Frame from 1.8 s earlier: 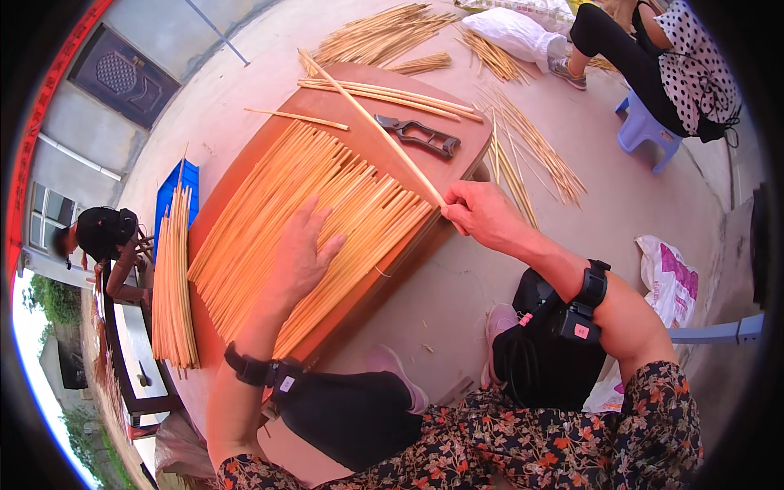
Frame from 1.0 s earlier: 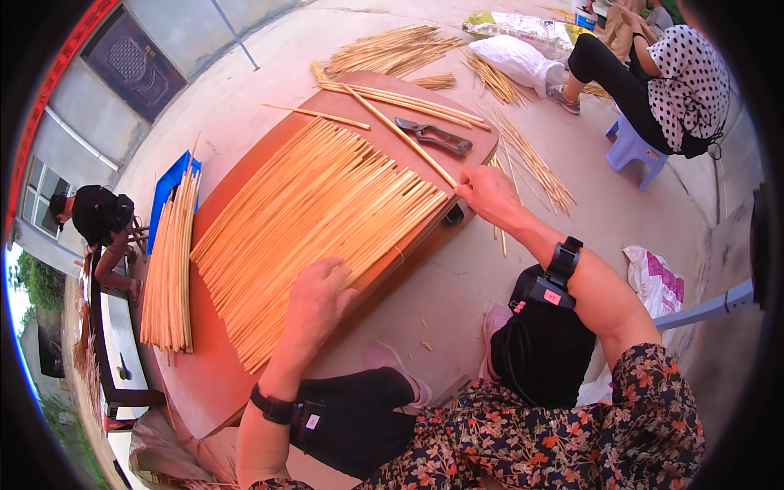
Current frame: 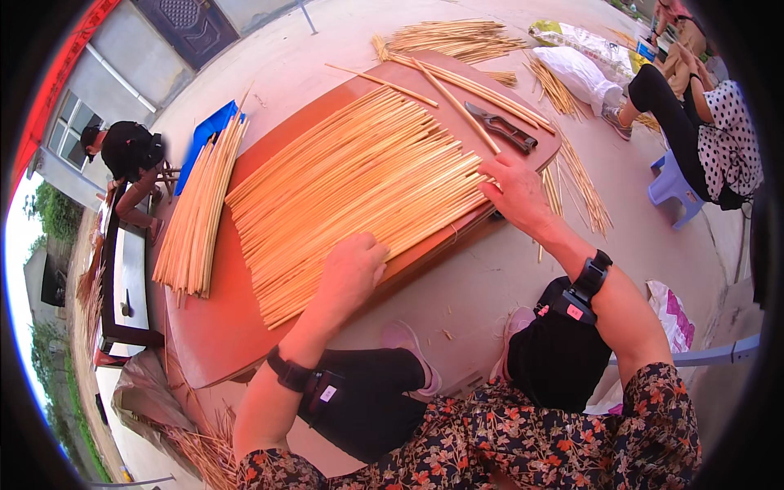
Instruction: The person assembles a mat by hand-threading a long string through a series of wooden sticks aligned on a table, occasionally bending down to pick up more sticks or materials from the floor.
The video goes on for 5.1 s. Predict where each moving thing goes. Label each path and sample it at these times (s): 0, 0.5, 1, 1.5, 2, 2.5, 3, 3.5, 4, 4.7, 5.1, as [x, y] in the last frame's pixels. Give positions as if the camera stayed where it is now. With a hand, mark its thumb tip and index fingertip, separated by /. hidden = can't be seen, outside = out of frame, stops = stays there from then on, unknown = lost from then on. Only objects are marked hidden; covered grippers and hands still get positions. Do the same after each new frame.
strung mat of wooden sticks: [349, 202] [356, 200] [357, 199] [366, 195] [364, 192] [366, 205] [370, 206] [368, 217] [377, 214] [377, 216] [373, 220]
left hand: [381, 264]/[378, 260] [361, 290]/[360, 276] [307, 205]/[304, 198] [300, 136]/[295, 124] [306, 133]/[306, 130] [361, 230]/[364, 220] [377, 251]/[383, 236] [360, 279]/[364, 261] [262, 302]/[265, 299] [265, 304]/[269, 299] [260, 309]/[263, 302]
right hand: [484, 185]/[484, 175] [440, 235]/[436, 226] [438, 236]/[430, 225] [444, 234]/[434, 216] [460, 200]/[455, 195] [508, 175]/[498, 174] [501, 176]/[493, 173] [452, 220]/[446, 216] [462, 214]/[453, 206] [446, 213]/[433, 214] [426, 233]/[411, 232]

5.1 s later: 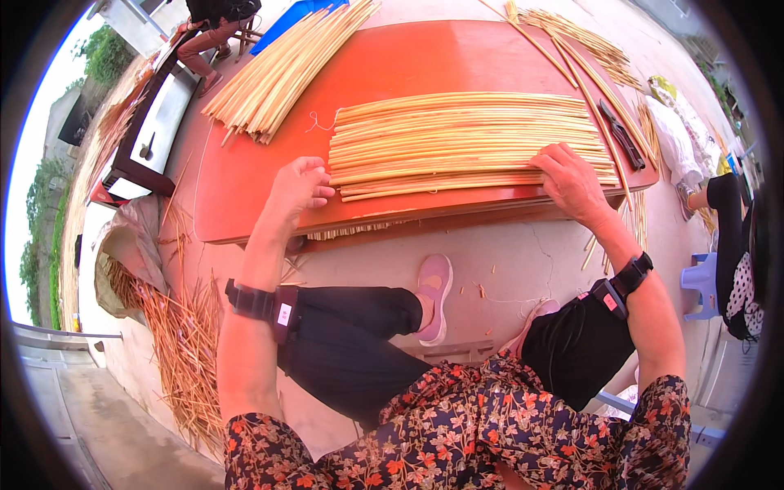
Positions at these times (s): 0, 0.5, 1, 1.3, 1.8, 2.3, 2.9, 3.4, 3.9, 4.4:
strung mat of wooden sticks: [470, 142] [472, 142] [475, 145] [474, 143] [496, 129] [510, 130] [503, 128] [503, 128] [503, 128] [534, 127]
left hand: [321, 167]/[324, 163] [350, 202]/[330, 173] [350, 205]/[337, 172] [343, 205]/[334, 172] [430, 131]/[433, 102] [471, 127]/[461, 96] [480, 128]/[469, 96] [466, 131]/[456, 99] [462, 132]/[457, 99] [507, 163]/[513, 141]
right hand: [548, 173]/[538, 164] [516, 167]/[507, 157] [524, 180]/[517, 176] [523, 183]/[518, 179] [508, 179]/[510, 171] [520, 159]/[523, 149] [549, 138]/[567, 114] [551, 136]/[571, 114] [560, 148]/[582, 113] [575, 252]/[586, 223]

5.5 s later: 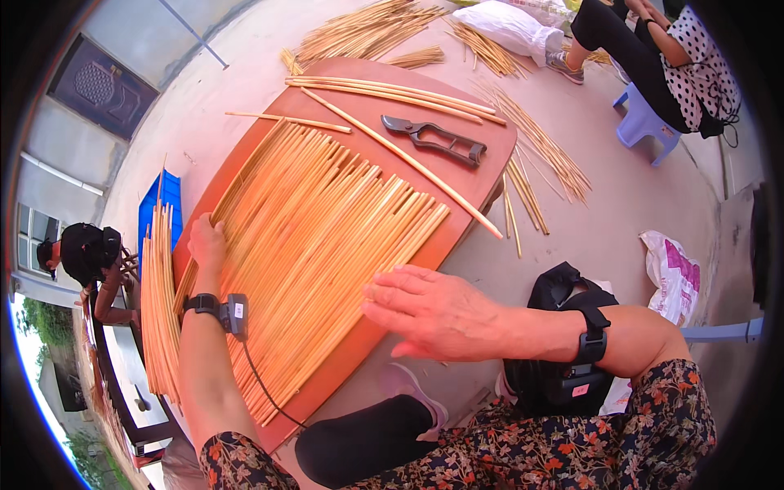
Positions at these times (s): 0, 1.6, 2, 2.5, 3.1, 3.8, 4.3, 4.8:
strung mat of wooden sticks: [312, 251] [297, 258] [301, 261] [301, 261] [301, 261] [311, 265] [311, 257] [305, 258]
left hand: [219, 224]/[210, 218] [239, 263]/[217, 251] [413, 388]/[394, 320] [486, 448]/[476, 409] [378, 436]/[348, 417] [304, 440]/[297, 433] [257, 460]/[255, 450] [256, 449]/[254, 437]
right hand: [400, 351]/[375, 309] [393, 391]/[362, 344] [391, 404]/[351, 364] [425, 460]/[390, 452] [412, 424]/[401, 419] [365, 388]/[359, 382] [353, 380]/[355, 376] [338, 401]/[318, 380]

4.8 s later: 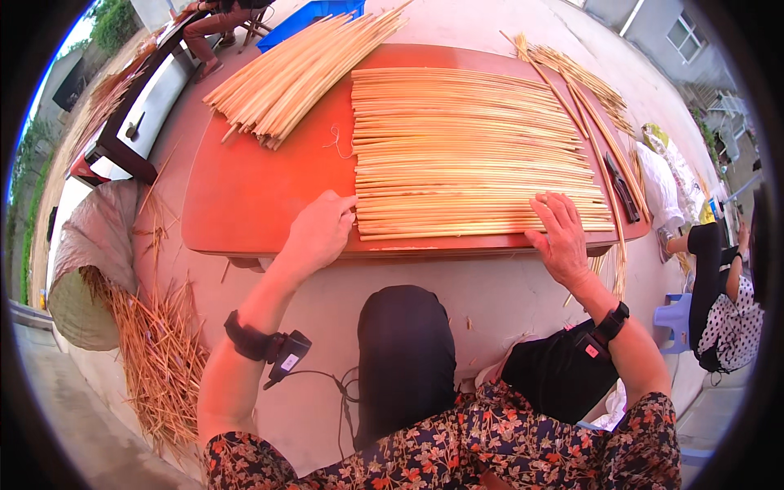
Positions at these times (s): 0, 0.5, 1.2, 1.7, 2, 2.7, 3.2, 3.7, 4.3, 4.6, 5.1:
strung mat of wooden sticks: [478, 152] [476, 167] [456, 172] [465, 170] [468, 165] [484, 159] [481, 165] [479, 178] [486, 181] stops
left hand: [347, 213]/[351, 203] [377, 80]/[377, 75] [427, 62]/[424, 61] [459, 112]/[460, 109] [473, 184]/[484, 176] [483, 215]/[489, 206] [480, 233]/[491, 220] [365, 189]/[368, 180] [364, 243]/[365, 207] [371, 246]/[372, 210] [384, 251]/[374, 222]
right hand: [527, 233]/[535, 205] [509, 252]/[520, 198] [514, 237]/[521, 188] [525, 244]/[541, 189] [530, 239]/[547, 191] [580, 225]/[580, 220] [576, 225]/[578, 221] [563, 231]/[569, 220] [568, 239]/[573, 224] stops

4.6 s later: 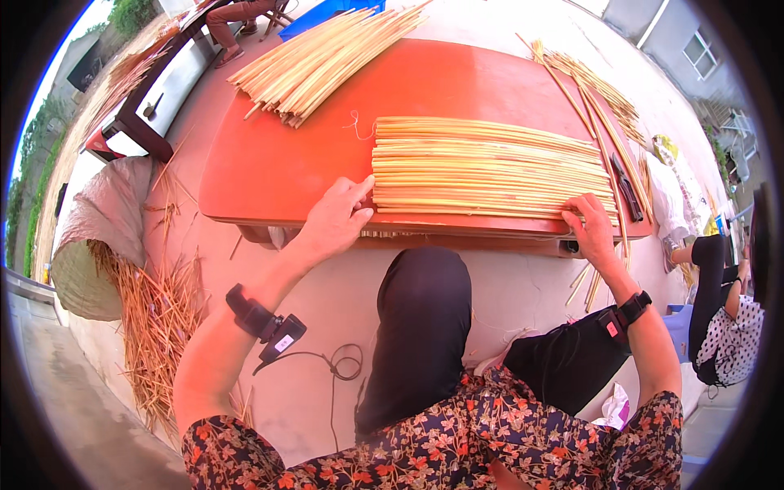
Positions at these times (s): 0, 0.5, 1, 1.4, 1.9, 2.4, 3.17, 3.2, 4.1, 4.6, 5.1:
strung mat of wooden sticks: [496, 167] [490, 165] [494, 169] [494, 172] [501, 164] [501, 164] [501, 164] [501, 164] [520, 153] [510, 152] [480, 134]
left hand: [366, 211]/[369, 178] [378, 217]/[371, 189] [368, 194]/[361, 177] [412, 163]/[371, 132] [442, 144]/[424, 110] [461, 144]/[449, 113] [562, 164]/[559, 137] [563, 164]/[560, 138] [558, 198]/[568, 183] [562, 127]/[558, 125] [505, 52]/[501, 46]
right hand: [567, 214]/[572, 204] [566, 218]/[570, 205] [567, 222]/[573, 210] [555, 219]/[567, 207] [553, 219]/[564, 206] [563, 212]/[574, 196] [576, 210]/[574, 202] [575, 212]/[573, 202] [580, 230]/[579, 224] [584, 229]/[583, 224] [585, 232]/[586, 228]

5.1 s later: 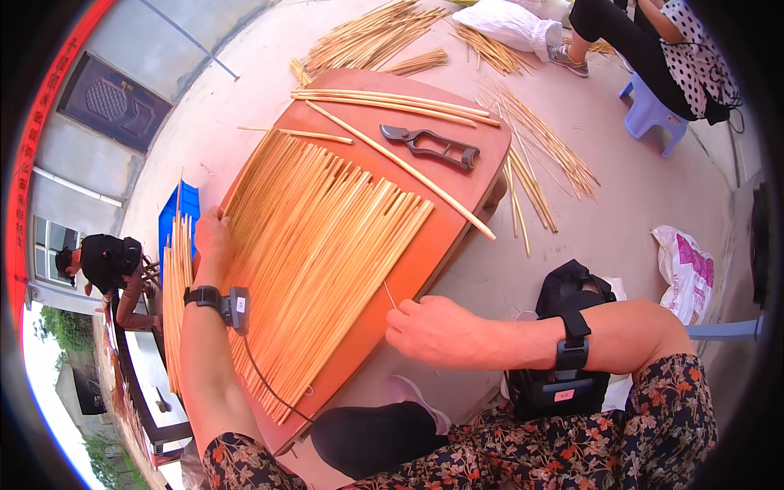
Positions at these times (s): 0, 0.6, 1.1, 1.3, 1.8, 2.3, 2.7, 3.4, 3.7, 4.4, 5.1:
strung mat of wooden sticks: [312, 257] [312, 259] [303, 273] stops
long thick wooden stick: [404, 165] [404, 165] [404, 165] [404, 165] [404, 165] [404, 165] [404, 165] [408, 156] [395, 147] [383, 105] [361, 214]
left hand: [227, 219]/[221, 217] [258, 216]/[241, 207] [462, 440]/[474, 374] [477, 445]/[513, 427] [461, 443]/[476, 412] [457, 451]/[474, 419] [464, 440]/[483, 401] [347, 336]/[342, 327] [337, 345]/[337, 344] [332, 358]/[333, 353] [332, 377]/[334, 371]
right hand: [413, 344]/[412, 337] [398, 343]/[394, 335] [422, 386]/[420, 379] [435, 409]/[432, 402] [441, 425]/[438, 419] [446, 428]/[442, 420] [440, 421]/[436, 413] [470, 238]/[484, 215] [465, 226]/[474, 216] [480, 236]/[472, 249] [446, 297]/[459, 296]

